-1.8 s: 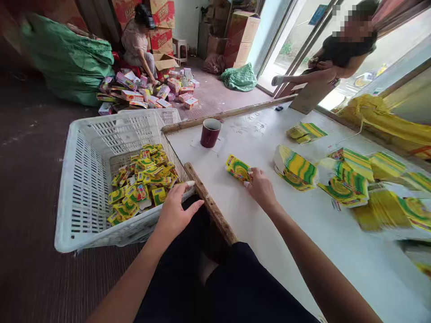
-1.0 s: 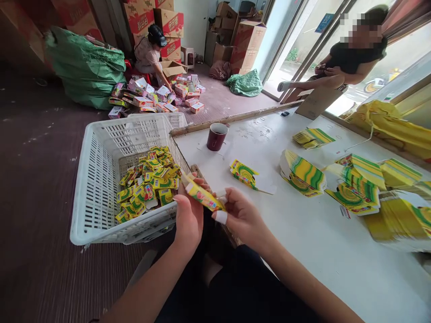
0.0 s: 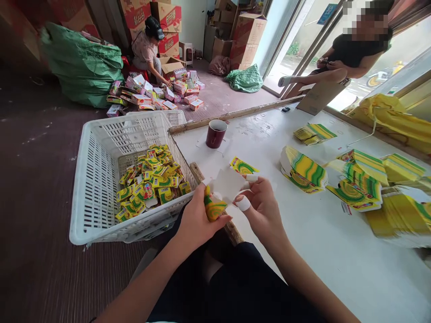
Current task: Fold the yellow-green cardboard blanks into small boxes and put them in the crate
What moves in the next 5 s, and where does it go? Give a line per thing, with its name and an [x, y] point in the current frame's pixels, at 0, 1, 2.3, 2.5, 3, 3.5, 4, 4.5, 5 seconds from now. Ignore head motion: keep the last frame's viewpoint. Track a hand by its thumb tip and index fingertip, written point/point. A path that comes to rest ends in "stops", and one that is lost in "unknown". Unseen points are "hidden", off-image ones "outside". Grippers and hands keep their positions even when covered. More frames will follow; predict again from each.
yellow-green cardboard box blank: [220, 197] [221, 201] [168, 183] [168, 183] [168, 183] [168, 183] hidden hidden hidden
yellow-green cardboard box blank: hidden [245, 171] [245, 169] [244, 169] [243, 174] [242, 173] [184, 190] [212, 193] [208, 201]
left hand: [231, 217]/[212, 186] [224, 220]/[220, 196] [185, 188]/[164, 169] [206, 200]/[192, 182] [214, 207]/[207, 190] [216, 208]/[214, 196] [170, 173]/[193, 177] [205, 186]/[209, 186] [223, 217]/[212, 190]
right hand: [232, 194]/[241, 185] [217, 209]/[209, 191] [258, 181]/[251, 174] [258, 182]/[255, 170] [254, 189]/[249, 178] [254, 188]/[250, 174] [203, 227]/[200, 198] [227, 196]/[224, 198] [219, 208]/[212, 215]

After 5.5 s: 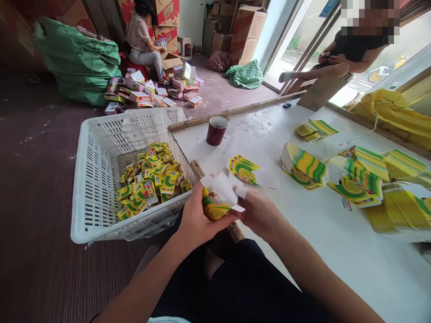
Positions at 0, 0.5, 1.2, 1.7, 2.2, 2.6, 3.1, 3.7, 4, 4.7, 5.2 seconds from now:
yellow-green cardboard box blank: [218, 199] [221, 206] [220, 196] [220, 196] [171, 182] hidden hidden hidden hidden hidden hidden
yellow-green cardboard box blank: hidden hidden hidden [244, 170] [246, 170] [245, 168] [201, 180] [193, 189] [203, 190] [212, 205] [207, 206]
left hand: [235, 215]/[214, 180] [229, 212]/[217, 191] [216, 207]/[211, 187] [223, 208]/[215, 191] [183, 183]/[158, 166] [203, 193]/[191, 179] [204, 182]/[207, 174] [186, 186]/[186, 181] [167, 192]/[170, 169] [224, 216]/[208, 182] [216, 212]/[209, 189]
right hand: [229, 187]/[230, 200] [224, 192]/[220, 199] [230, 198]/[222, 176] [226, 205]/[224, 192] [258, 183]/[253, 172] [257, 183]/[251, 170] [222, 200]/[222, 172] [204, 204]/[208, 201] [232, 188]/[215, 193] [213, 186]/[205, 192] [211, 197]/[204, 197]

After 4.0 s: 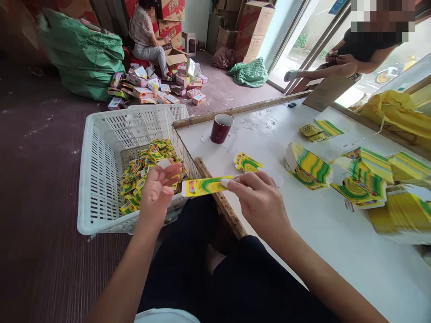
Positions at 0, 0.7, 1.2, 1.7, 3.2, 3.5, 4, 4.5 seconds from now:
yellow-green cardboard box blank: [209, 186] [218, 200] [213, 201] [207, 192] [213, 190] [217, 193] [175, 176] hidden
yellow-green cardboard box blank: hidden hidden hidden hidden hidden [249, 167] [250, 164] [197, 180]
left hand: [175, 186]/[176, 164] [228, 212]/[213, 178] [220, 208]/[214, 185] [219, 204]/[216, 184] [212, 203]/[210, 183] [214, 197]/[215, 188] [183, 180]/[176, 169] [196, 174]/[210, 167]
right hand: [237, 184]/[220, 188] [219, 181]/[210, 188] [217, 192]/[209, 192] [209, 205]/[201, 177] [223, 197]/[217, 172] [221, 200]/[219, 173] [253, 169]/[255, 167] [214, 201]/[220, 173]

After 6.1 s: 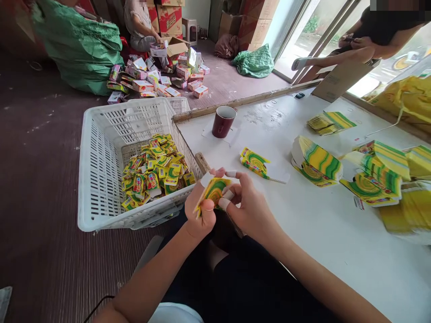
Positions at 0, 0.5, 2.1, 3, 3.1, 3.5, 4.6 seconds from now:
yellow-green cardboard box blank: [214, 192] [200, 185] [219, 185] [229, 196] [222, 196] [223, 189] [213, 194]
left hand: [211, 201]/[220, 175] [198, 186]/[206, 169] [230, 205]/[216, 177] unknown
right hand: [222, 198]/[224, 177] [220, 204]/[224, 169] [231, 196]/[218, 200] [239, 181]/[230, 190] [231, 185]/[216, 194] [243, 183]/[234, 194] [234, 203]/[229, 197]

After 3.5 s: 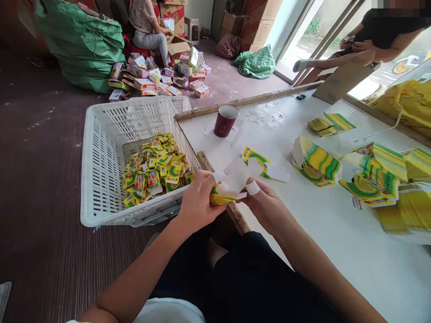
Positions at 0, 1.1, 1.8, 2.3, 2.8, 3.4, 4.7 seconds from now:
yellow-green cardboard box blank: [226, 186] [216, 191] [224, 190] [219, 188] [163, 159] hidden hidden
yellow-green cardboard box blank: hidden hidden hidden [256, 162] [256, 162] [226, 159] [217, 184]
left hand: [224, 198]/[225, 172] [220, 197]/[217, 174] [222, 199]/[220, 173] [217, 201]/[214, 179] [180, 174]/[159, 154] [220, 186]/[211, 171] [224, 198]/[212, 177]
right hand: [246, 180]/[237, 191] [237, 200]/[232, 194] [231, 193]/[215, 175] [229, 197]/[226, 194] [254, 170]/[260, 164] [237, 178]/[248, 163] [231, 192]/[227, 192]

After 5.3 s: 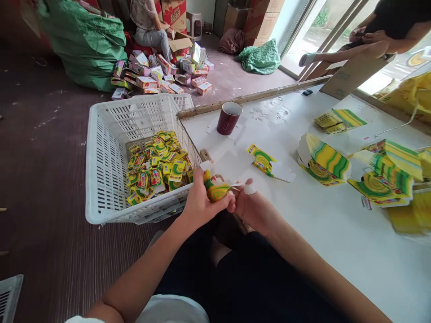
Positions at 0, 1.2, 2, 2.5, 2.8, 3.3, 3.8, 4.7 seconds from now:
yellow-green cardboard box blank: [218, 187] [220, 187] [151, 165] hidden hidden hidden hidden hidden
yellow-green cardboard box blank: hidden [259, 161] [259, 158] [222, 164] [190, 189] [214, 178] [214, 182] [225, 199]
left hand: [231, 197]/[212, 169] [221, 203]/[217, 180] [198, 182]/[183, 164] [215, 184]/[210, 167] [163, 165]/[190, 169] [197, 174]/[202, 168] unknown
right hand: [238, 184]/[235, 196] [231, 194]/[225, 193] [263, 164]/[266, 161] [234, 187]/[243, 163] [199, 219]/[206, 188] [239, 184]/[229, 188] [231, 187]/[239, 175] [226, 192]/[234, 199]

